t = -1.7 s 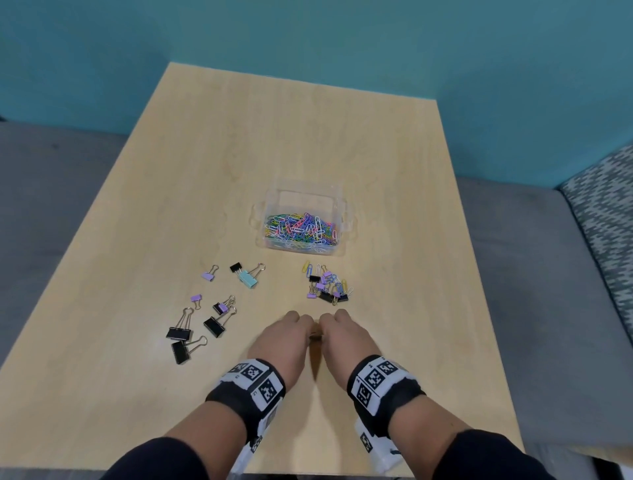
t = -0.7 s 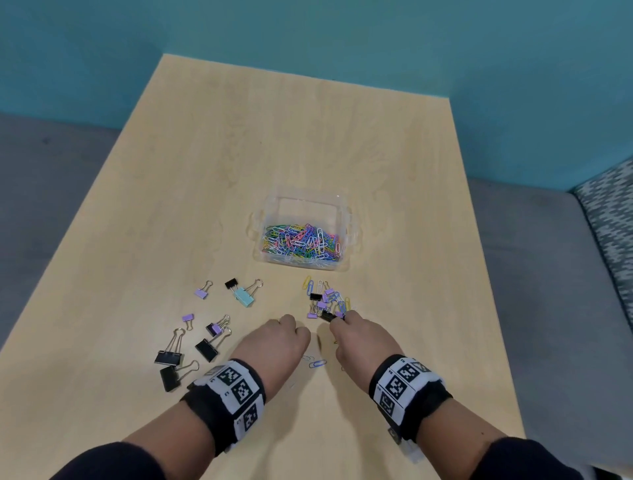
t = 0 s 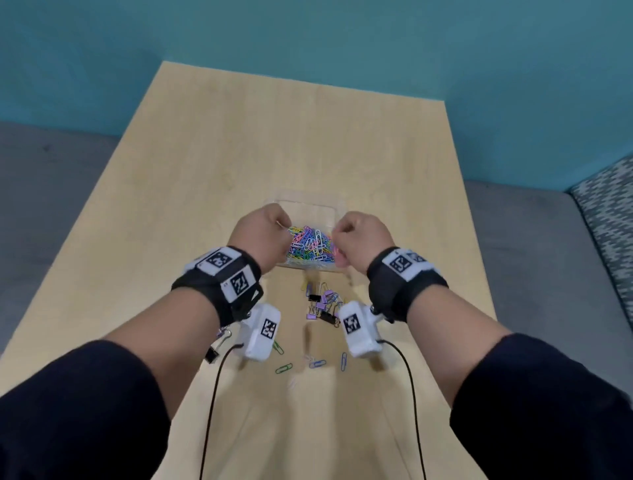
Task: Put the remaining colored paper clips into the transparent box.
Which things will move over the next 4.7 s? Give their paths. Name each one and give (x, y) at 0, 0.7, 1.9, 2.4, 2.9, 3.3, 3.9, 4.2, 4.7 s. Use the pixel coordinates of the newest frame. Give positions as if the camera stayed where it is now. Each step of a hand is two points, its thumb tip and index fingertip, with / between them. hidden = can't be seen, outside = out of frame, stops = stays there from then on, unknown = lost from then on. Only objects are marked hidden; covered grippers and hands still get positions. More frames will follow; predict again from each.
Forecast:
black binder clip: (327, 318) (330, 317) (289, 335) (251, 316) (244, 317) stops
small black binder clip: (345, 328) (345, 328) (345, 328) (345, 328) (345, 328) (348, 340) (352, 356) (354, 364) (370, 356)
left hand: (283, 237)/(290, 231) (310, 316)/(318, 306) (287, 352)/(282, 342) (253, 322)/(245, 323) (297, 391)/(297, 364) (298, 377)/(308, 344) (293, 359)/(297, 342) (291, 359)/(306, 322) (292, 353)/(305, 319)
right hand: (341, 236)/(334, 239) (341, 325)/(336, 314) (350, 372)/(332, 346) (333, 343)/(323, 334) (349, 406)/(330, 372) (359, 380)/(344, 350) (344, 353)/(340, 332) (362, 356)/(357, 339) (370, 358)/(353, 327)

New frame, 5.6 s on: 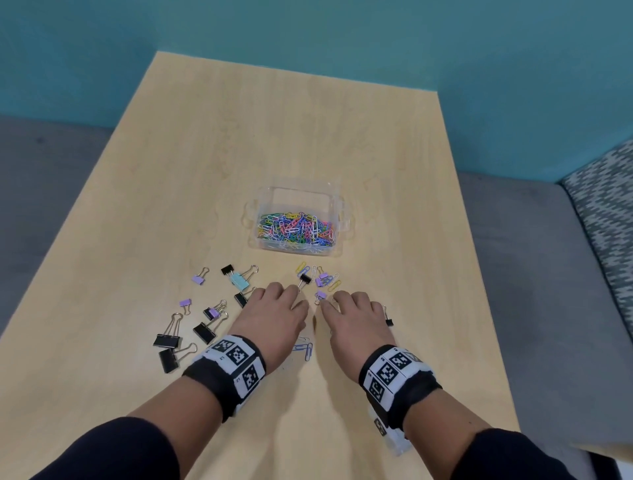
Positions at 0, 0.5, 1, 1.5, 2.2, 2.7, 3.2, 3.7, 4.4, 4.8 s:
small black binder clip: (305, 279) (303, 281) (301, 282) hidden hidden hidden (273, 291) stops
bunch of colored paper clips: (322, 282) (322, 282) (322, 282) (322, 282) (322, 282) (324, 300) (326, 320) (327, 341) (315, 345) (315, 340)
left hand: (297, 328)/(295, 314) (303, 307)/(315, 297) (263, 321)/(281, 306) (297, 307)/(318, 275) (288, 313)/(310, 285) (260, 318)/(289, 290) (273, 384)/(291, 354) (282, 381)/(299, 357) (298, 357)/(305, 316) (292, 346)/(306, 338)
right hand: (343, 337)/(327, 307) (343, 342)/(321, 313) (344, 319)/(335, 299) (349, 311)/(333, 280) (352, 321)/(340, 300) (324, 298)/(307, 267) (325, 332)/(324, 310) (351, 339)/(340, 306) (323, 363)/(321, 331) (334, 349)/(320, 341)

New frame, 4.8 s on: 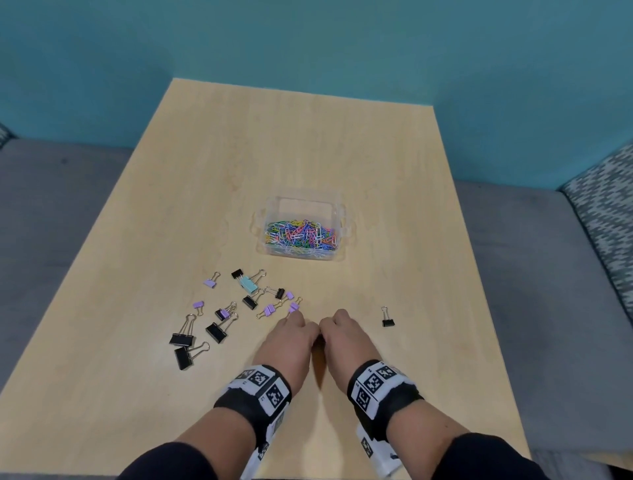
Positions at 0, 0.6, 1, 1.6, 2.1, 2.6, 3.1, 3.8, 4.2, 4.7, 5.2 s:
bunch of colored paper clips: (319, 339) (336, 328) (327, 220) hidden hidden hidden hidden hidden hidden hidden hidden
yellow paper clip: hidden (333, 351) (333, 351) (333, 351) (331, 343) (325, 348) (320, 353) (316, 351) hidden hidden hidden
left hand: (298, 344)/(311, 337) (285, 341)/(294, 343) (277, 230)/(288, 228) (283, 339)/(271, 333) (292, 348)/(289, 345) (280, 360)/(275, 348) (270, 367)/(266, 371) (265, 370)/(272, 372) (271, 392)/(282, 381) (280, 345)/(286, 346) (282, 375)/(287, 364)
right hand: (338, 348)/(324, 340) (348, 340)/(344, 341) (336, 230)/(332, 229) (343, 349)/(345, 323) (343, 344)/(341, 346) (327, 346)/(334, 343) (346, 348)/(333, 347) (328, 352)/(320, 350) (325, 356)/(323, 355) (310, 347)/(300, 345) (312, 347)/(304, 350)

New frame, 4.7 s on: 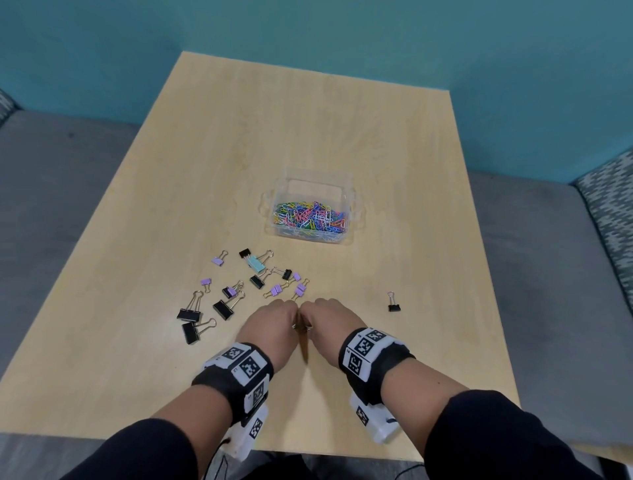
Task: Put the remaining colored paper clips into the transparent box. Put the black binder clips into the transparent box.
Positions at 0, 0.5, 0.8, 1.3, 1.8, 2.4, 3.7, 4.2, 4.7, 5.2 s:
large black binder clip: (192, 333) (192, 333) (192, 333) (192, 333) (192, 333) (192, 333) (207, 332) (205, 342) (191, 338) (209, 275)
small black binder clip: (394, 307) (394, 307) (394, 307) (394, 307) (394, 307) (394, 307) hidden hidden (342, 305) (340, 244)
pair of purple binder clips: (301, 289) (301, 289) (301, 289) (301, 289) (301, 289) (301, 289) hidden hidden (339, 296) (338, 236)
yellow paper clip: hidden hidden hidden (333, 308) (342, 236) hidden hidden hidden hidden hidden
left hand: (286, 325)/(292, 326) (287, 354)/(292, 343) (288, 351)/(292, 340) (284, 332)/(288, 327) (305, 325)/(316, 320) (305, 317)/(311, 315) (203, 332)/(195, 323) (198, 350)/(202, 336) (197, 305)/(182, 317) (206, 312)/(190, 313)
right hand: (316, 328)/(306, 325) (318, 328)/(310, 330) (317, 328)/(309, 328) (339, 320)/(339, 309) (348, 251)/(346, 241) (391, 282)/(397, 274) (298, 284)/(314, 287) (315, 297)/(315, 291) (330, 286)/(332, 288) (312, 292)/(312, 289)

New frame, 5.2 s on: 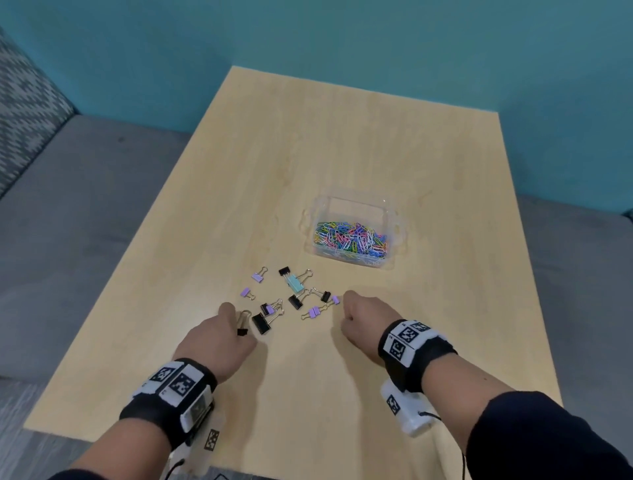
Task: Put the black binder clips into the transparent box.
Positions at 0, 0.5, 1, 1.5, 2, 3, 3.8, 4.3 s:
large black binder clip: (250, 293) (273, 231) (349, 208) stops
large black binder clip: (242, 329) (280, 219) (359, 203) stops
medium black binder clip: (261, 323) (261, 323) (261, 323) (261, 323) (267, 328) (278, 302) (346, 213) (346, 213)
small black binder clip: (382, 269) (382, 212) (369, 219) stops
pair of purple binder clips: (315, 312) (315, 312) (315, 312) (315, 312) (315, 312) (346, 286) (369, 204) (380, 212)
pair of purple binder clips: (381, 261) (383, 205) hidden hidden hidden hidden hidden hidden
left hand: (247, 331)/(231, 330) (277, 227)/(289, 219) (351, 200)/(350, 188) (271, 305)/(252, 306) (269, 332)/(259, 325) (277, 302)/(266, 310) (344, 182)/(338, 180) (268, 266)/(270, 258)
right hand: (352, 318)/(352, 315) (374, 200)/(376, 198) (378, 252)/(374, 245) (350, 302)/(340, 300) (353, 313)/(346, 303) (341, 294)/(351, 293) (373, 185)/(378, 188) (369, 266)/(366, 270)

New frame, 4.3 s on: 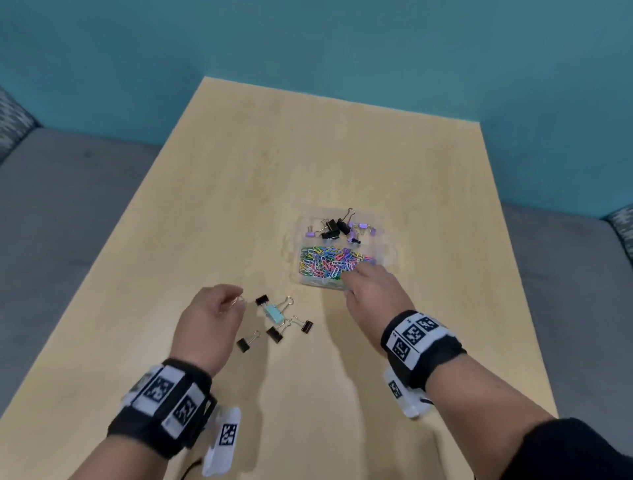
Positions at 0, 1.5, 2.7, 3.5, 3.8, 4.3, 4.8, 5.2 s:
light blue binder clip: (273, 313) (273, 313) (273, 313) (273, 313) (273, 313) (297, 315) (322, 318) (364, 256)
black binder clip: (274, 335) (273, 336) (334, 315) hidden hidden hidden hidden hidden
small black binder clip: (243, 344) hidden (207, 327) hidden hidden hidden hidden hidden
small purple binder clip: (233, 308) (233, 308) (212, 316) hidden hidden hidden hidden hidden
left hand: (241, 299)/(244, 289) (228, 323)/(206, 322) (213, 303)/(217, 304) (266, 222)/(268, 220) (241, 301)/(229, 292) (232, 315)/(231, 312) (250, 311)/(269, 296) (266, 309)/(263, 303)
right hand: (354, 292)/(351, 296) (266, 319)/(294, 315) (325, 299)/(329, 300) (360, 241)/(356, 239) (277, 318)/(286, 309) (267, 303)/(280, 301) (318, 333)/(314, 328) (372, 252)/(366, 250)

